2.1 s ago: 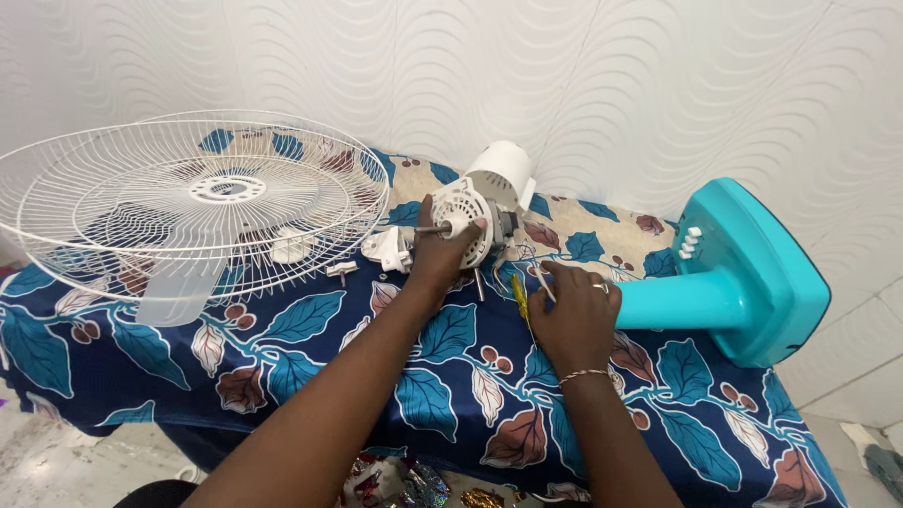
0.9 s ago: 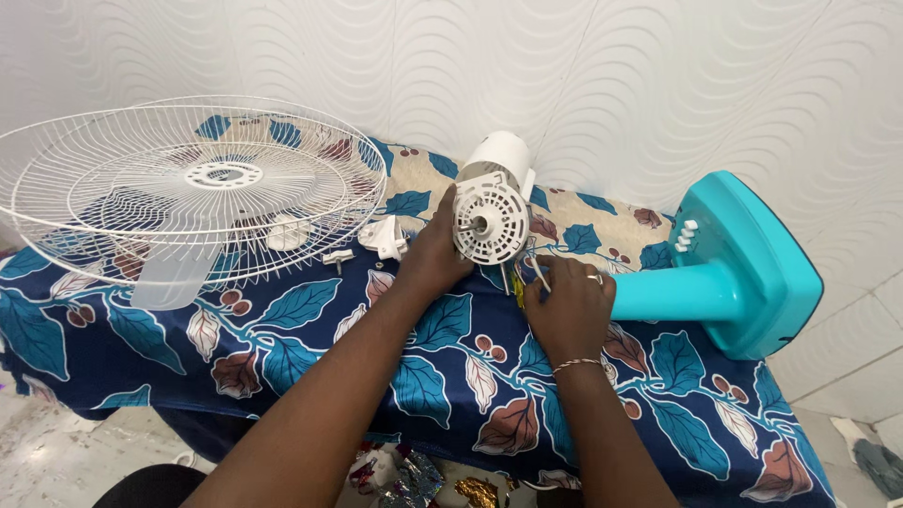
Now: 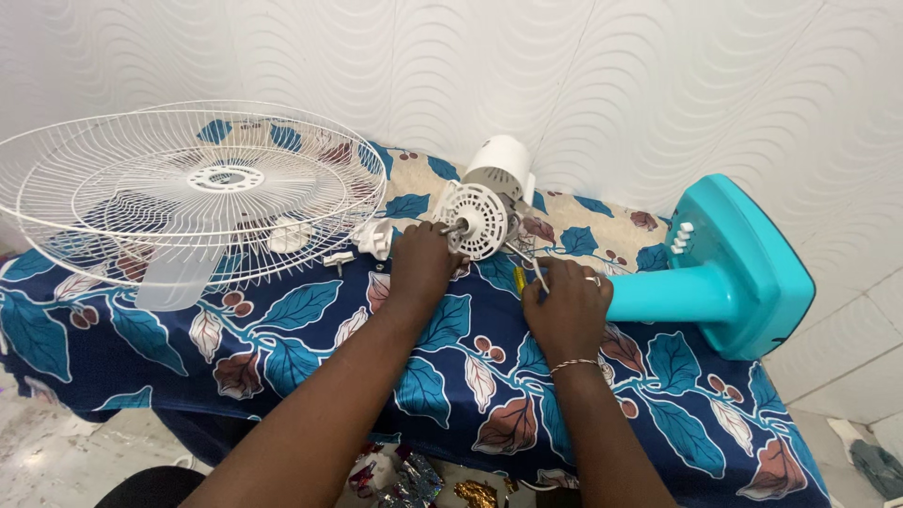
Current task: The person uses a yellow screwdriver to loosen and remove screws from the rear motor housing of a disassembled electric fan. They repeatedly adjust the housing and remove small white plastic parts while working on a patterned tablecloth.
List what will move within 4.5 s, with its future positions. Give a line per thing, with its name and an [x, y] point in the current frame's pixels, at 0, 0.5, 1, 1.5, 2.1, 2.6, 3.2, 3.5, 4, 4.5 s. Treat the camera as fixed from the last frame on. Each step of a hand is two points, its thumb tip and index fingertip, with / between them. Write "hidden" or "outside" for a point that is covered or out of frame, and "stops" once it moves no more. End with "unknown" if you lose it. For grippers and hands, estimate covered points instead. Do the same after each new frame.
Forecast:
white plastic neck bracket: [372, 238] [372, 238] [372, 238] [372, 238] [372, 238] [372, 238] [401, 232] stops
left hand: [465, 260]/[445, 236] [453, 251]/[434, 212] [451, 228]/[449, 226] [436, 218]/[427, 211] [468, 244]/[472, 214] [478, 253]/[489, 232] [402, 248]/[402, 218] [399, 264]/[407, 232] [394, 261]/[403, 228] [411, 258]/[408, 244]
right hand: [536, 282]/[543, 263] [537, 282]/[546, 259] [539, 282]/[549, 279] [554, 272]/[566, 278] [617, 269]/[601, 275] [597, 270]/[596, 262] [582, 267]/[583, 258] [583, 268]/[580, 262] [569, 275]/[567, 268] [572, 270]/[569, 266]

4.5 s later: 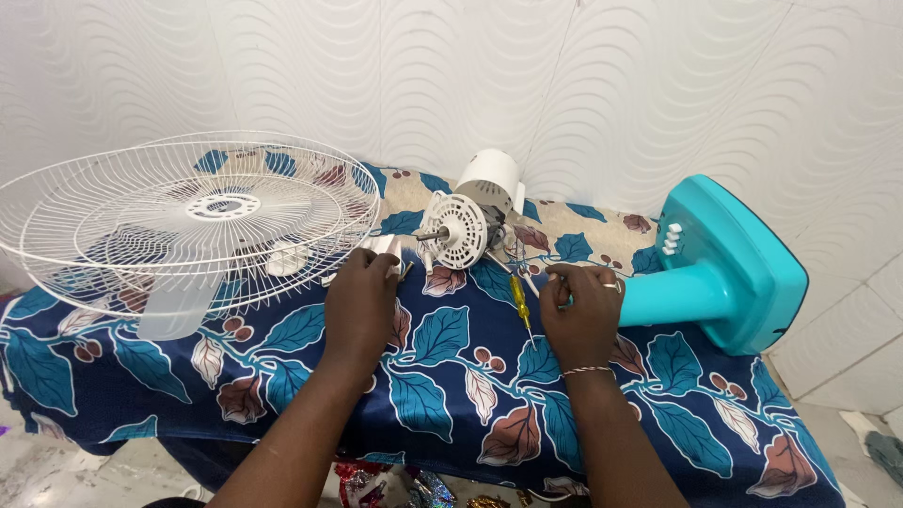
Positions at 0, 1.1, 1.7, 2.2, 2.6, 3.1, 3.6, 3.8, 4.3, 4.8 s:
white plastic neck bracket: [384, 250] [493, 277] [498, 299] [501, 287] [506, 297] [521, 288] [517, 288] [517, 286] [485, 282] [483, 280]
left hand: [397, 276]/[393, 263] [484, 305]/[500, 284] [477, 281]/[483, 260] [467, 287]/[480, 268] [458, 274]/[461, 264] [448, 269]/[433, 246] [449, 265]/[431, 244] [453, 265]/[433, 244] [490, 297]/[489, 257] [479, 289]/[481, 266]
right hand: [554, 278]/[550, 274] [488, 314]/[497, 260] [500, 306]/[505, 274] [504, 300]/[510, 270] [503, 310]/[516, 288] [513, 299]/[526, 285] [508, 298]/[520, 281] [511, 299]/[522, 276] [511, 301]/[501, 261] [607, 295]/[609, 267]

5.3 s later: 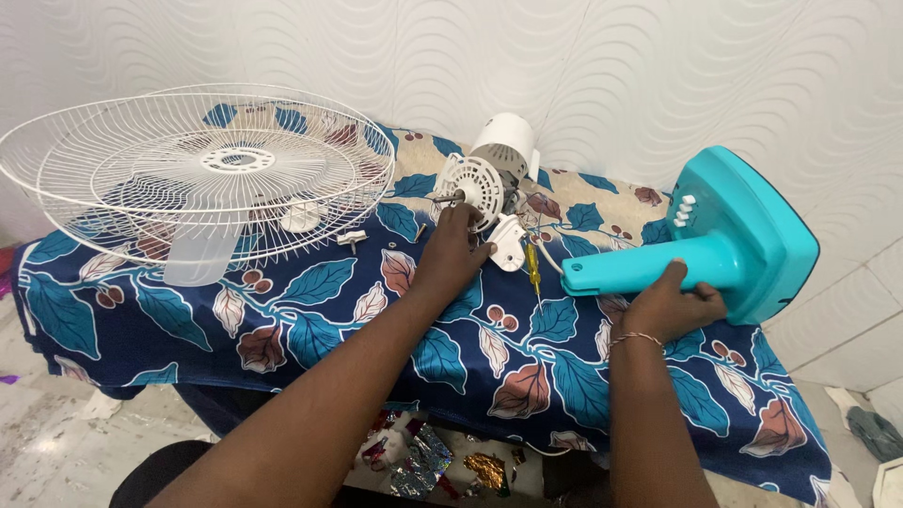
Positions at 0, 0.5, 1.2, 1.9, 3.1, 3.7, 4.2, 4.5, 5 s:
fan motor with white vented plate and metal shaft: [474, 192] [476, 194] [474, 195] [473, 195] [470, 195] [483, 196] [497, 186] stops
turquoise fan base with stand: [724, 251] [727, 252] [713, 254] [715, 251] [704, 253] [709, 254] [714, 253] [710, 254] [703, 252]
white plastic neck bracket: [506, 244] [510, 246] [510, 246] [510, 246] [510, 246] [510, 246] [523, 219] [528, 219] [533, 218]
left hand: [492, 250]/[476, 220] [496, 255]/[468, 209] [493, 247]/[461, 206] [486, 232]/[485, 230] [450, 207]/[439, 195] [456, 209]/[452, 208] [496, 156]/[481, 155] [506, 140]/[491, 133] [518, 169]/[494, 152]
right hand: [676, 267]/[695, 281] [666, 256]/[664, 267] [626, 252]/[626, 254] [627, 255]/[638, 256] [619, 257]/[630, 257] [620, 258]/[633, 259] [629, 256]/[632, 256] [623, 255]/[627, 255] [620, 254]/[630, 256]

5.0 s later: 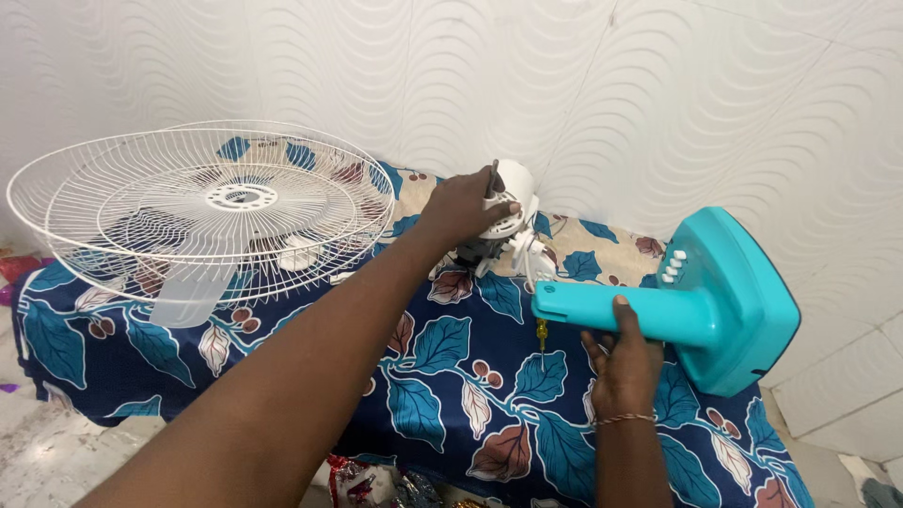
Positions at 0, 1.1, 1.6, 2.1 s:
turquoise fan base with stand: [705, 310] [735, 297] [733, 312] [734, 322]
left hand: [517, 209]/[495, 188] [508, 197]/[489, 185] stops
right hand: [619, 303]/[631, 304] [693, 275]/[676, 270] [650, 301]/[652, 279] [633, 311]/[649, 290]

